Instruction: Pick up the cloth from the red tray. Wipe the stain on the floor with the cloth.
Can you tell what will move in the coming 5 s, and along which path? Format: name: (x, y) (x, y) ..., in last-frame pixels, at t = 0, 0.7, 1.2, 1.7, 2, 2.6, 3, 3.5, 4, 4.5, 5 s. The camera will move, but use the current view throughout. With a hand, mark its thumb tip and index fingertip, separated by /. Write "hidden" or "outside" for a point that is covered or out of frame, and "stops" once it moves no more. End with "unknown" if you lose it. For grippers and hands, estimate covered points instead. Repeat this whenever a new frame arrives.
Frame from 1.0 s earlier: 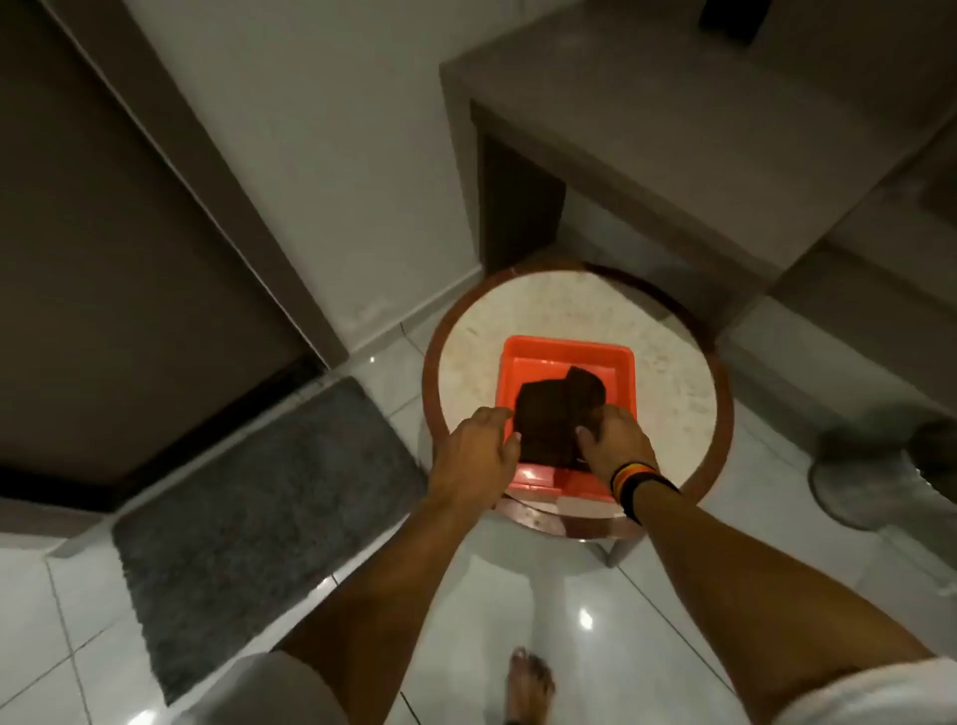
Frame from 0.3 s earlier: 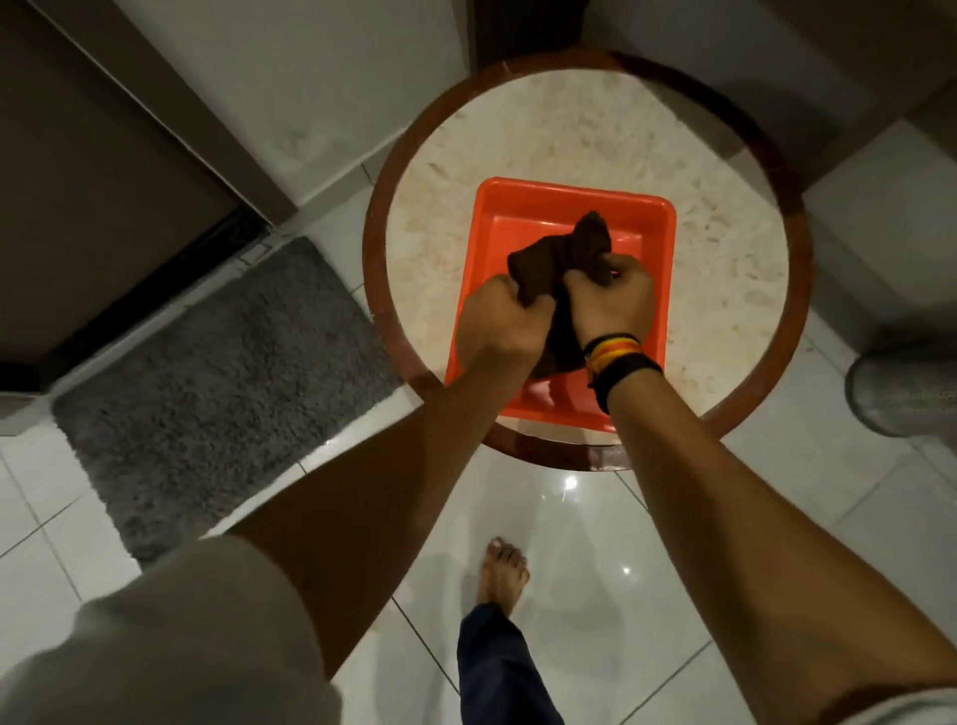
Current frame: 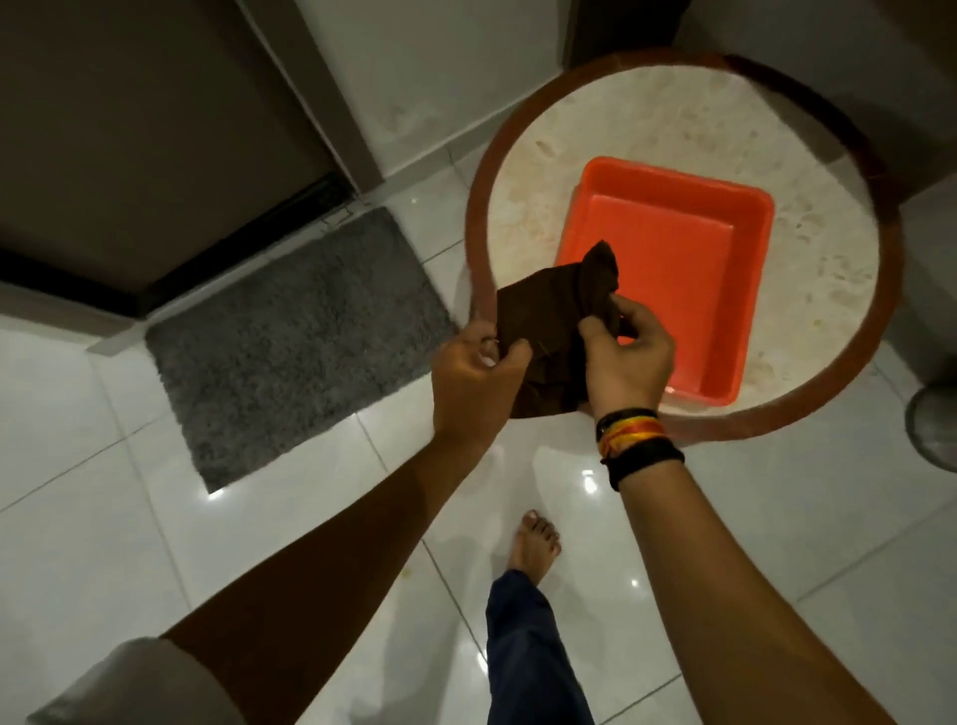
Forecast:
dark brown cloth: (550, 332) outside (384, 629) (380, 573) (397, 573) (384, 538) (374, 595) (307, 547) (328, 560) (401, 603) (381, 616)
left hand: (518, 349)/(510, 363) outside (352, 648)/(343, 639) (335, 612)/(271, 597) (322, 607)/(283, 596) (332, 612)/(275, 598) (333, 614)/(274, 599) (335, 617)/(273, 599) (335, 616)/(274, 597) (332, 615)/(276, 599) (353, 632)/(355, 629)
right hand: (590, 321)/(600, 299) outside/(357, 695) (406, 622)/(412, 594) (344, 577)/(376, 547) (377, 584)/(387, 548) (359, 537)/(381, 509) (354, 613)/(354, 579) (288, 568)/(279, 539) (313, 590)/(302, 563) (379, 600)/(399, 570) (372, 619)/(379, 586)

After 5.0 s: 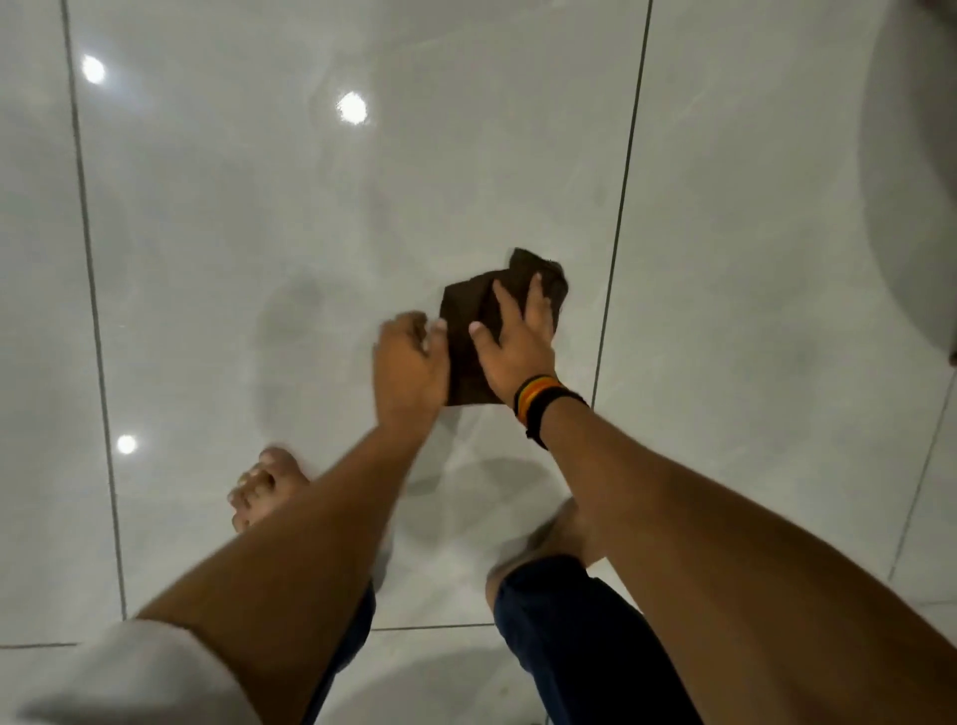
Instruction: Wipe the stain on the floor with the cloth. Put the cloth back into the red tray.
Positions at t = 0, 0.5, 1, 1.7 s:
dark brown cloth: (496, 329) (497, 353) hidden hidden
left hand: (441, 321)/(428, 322) (467, 350)/(458, 335) unknown
right hand: (478, 323)/(508, 282) (512, 327)/(516, 329) unknown

